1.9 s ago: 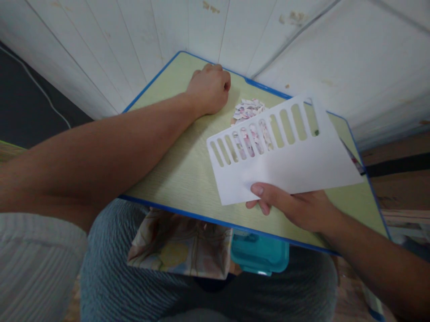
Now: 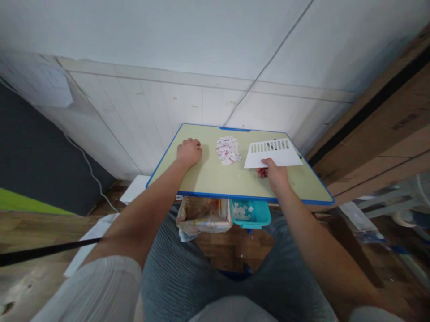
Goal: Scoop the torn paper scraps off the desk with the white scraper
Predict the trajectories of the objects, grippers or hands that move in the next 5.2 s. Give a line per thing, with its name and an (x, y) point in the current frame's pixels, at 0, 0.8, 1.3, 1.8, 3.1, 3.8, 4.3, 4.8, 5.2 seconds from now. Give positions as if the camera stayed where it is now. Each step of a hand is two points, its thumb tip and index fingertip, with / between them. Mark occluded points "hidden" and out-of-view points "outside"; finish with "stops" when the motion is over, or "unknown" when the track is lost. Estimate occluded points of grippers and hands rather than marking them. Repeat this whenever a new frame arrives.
white slotted plastic scraper: (272, 154) (242, 136) (220, 137) hidden (245, 133) (257, 142) (256, 130) (257, 134) (268, 147)
pile of torn paper scraps: (228, 150) (227, 150) (230, 153) hidden (233, 157) (235, 157) (233, 152) (232, 148) (232, 148)
left hand: (197, 149)/(199, 146) (195, 146)/(198, 147) (192, 145)/(196, 146) (191, 145)/(195, 145) (198, 138)/(200, 138) (203, 138)/(205, 139) stops
right hand: (256, 154)/(255, 159) (233, 136)/(238, 137) (215, 137)/(221, 137) unknown

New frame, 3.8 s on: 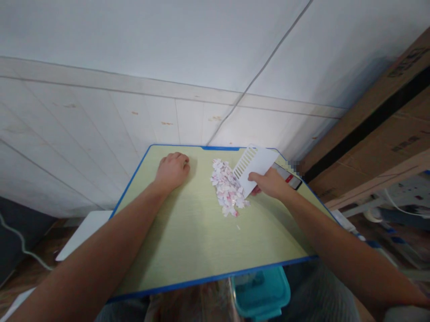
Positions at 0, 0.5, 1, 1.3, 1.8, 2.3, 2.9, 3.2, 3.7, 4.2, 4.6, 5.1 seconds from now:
white slotted plastic scraper: (254, 168) (255, 157) (262, 167) (273, 181) (270, 188) (262, 184) (259, 181) (259, 179) (257, 179) (259, 178) (256, 181) (257, 181)
left hand: (185, 165)/(187, 163) (183, 164)/(186, 163) (186, 166)/(189, 163) (187, 166)/(190, 164) (188, 165)/(191, 163) (188, 164)/(191, 161) (189, 164)/(193, 162) (192, 166)/(196, 163) stops
right hand: (249, 178)/(247, 181) (246, 171)/(245, 175) (243, 188)/(250, 207) (255, 204)/(263, 217) (246, 222)/(244, 223) (244, 217)/(253, 227) (241, 213)/(257, 222) (240, 210)/(256, 221) (239, 212)/(256, 222) (243, 208)/(260, 220) (239, 214)/(255, 224) (240, 211)/(256, 222)

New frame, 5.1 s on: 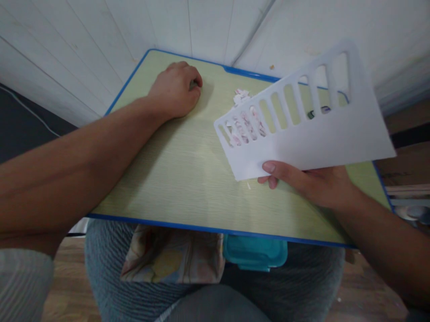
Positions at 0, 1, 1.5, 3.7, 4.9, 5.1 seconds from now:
white slotted plastic scraper: (302, 123) (315, 117) (314, 120) hidden (297, 154) (296, 163)
right hand: (254, 164)/(272, 184) (260, 155)/(275, 177) (258, 156)/(273, 179) unknown

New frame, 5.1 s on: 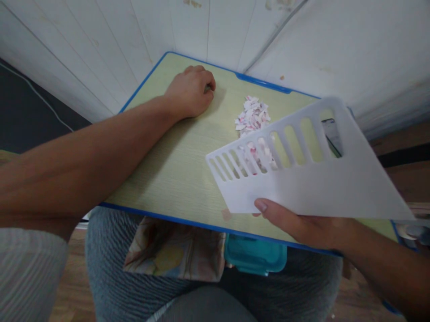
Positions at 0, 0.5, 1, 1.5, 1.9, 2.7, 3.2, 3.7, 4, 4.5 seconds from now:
white slotted plastic scraper: (302, 170) (294, 175) (314, 159) (332, 134) (335, 133) (293, 163) (293, 167) (330, 127) (319, 129) (329, 127)
right hand: (251, 208)/(238, 182) (246, 214)/(226, 190) (258, 202)/(264, 212) (278, 163)/(287, 183) (280, 164)/(289, 184) (273, 195)/(272, 191) (273, 202)/(282, 209) (275, 157)/(284, 174) (272, 160)/(284, 181) (278, 156)/(290, 176)

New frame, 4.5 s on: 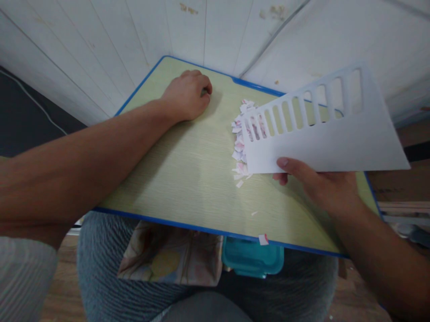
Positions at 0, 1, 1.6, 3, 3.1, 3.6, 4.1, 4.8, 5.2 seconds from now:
white slotted plastic scraper: (321, 131) (307, 135) (303, 140) (326, 129) (319, 128) (318, 129) (307, 136) (325, 131) (316, 133)
right hand: (274, 158)/(286, 178) (264, 167)/(282, 187) (265, 174)/(281, 188) (277, 162)/(290, 177) (272, 161)/(287, 179) (269, 158)/(283, 178) (265, 165)/(280, 185) (275, 160)/(296, 174) (272, 167)/(287, 182)

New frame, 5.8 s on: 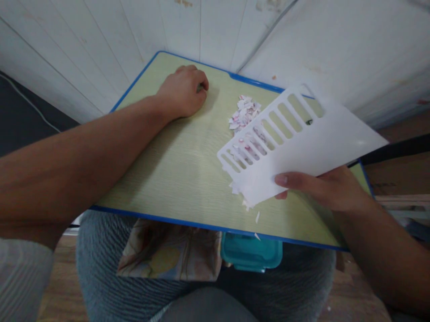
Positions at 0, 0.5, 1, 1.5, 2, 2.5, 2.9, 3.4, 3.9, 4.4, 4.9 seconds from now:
white slotted plastic scraper: (296, 146) (303, 132) (298, 141) (288, 150) (292, 149) (341, 184) (346, 215) (338, 198) (335, 189) (339, 195) (334, 194)
left hand: (201, 94)/(210, 95) (206, 98)/(214, 96) (200, 93)/(208, 92) (201, 91)/(204, 91) (202, 93)/(206, 92) (203, 92)/(206, 92) (198, 91)/(199, 89) (197, 95)/(200, 93) (199, 92)/(200, 93) (203, 93)/(206, 89) (203, 90)/(204, 91)
right hand: (263, 177)/(280, 190) (260, 163)/(278, 183) (264, 174)/(279, 185) (265, 184)/(277, 194) (269, 184)/(280, 190) (299, 190)/(291, 213) (307, 216)/(299, 237) (300, 200)/(290, 222) (299, 192)/(293, 221) (295, 201)/(292, 227) (294, 206)/(297, 224)

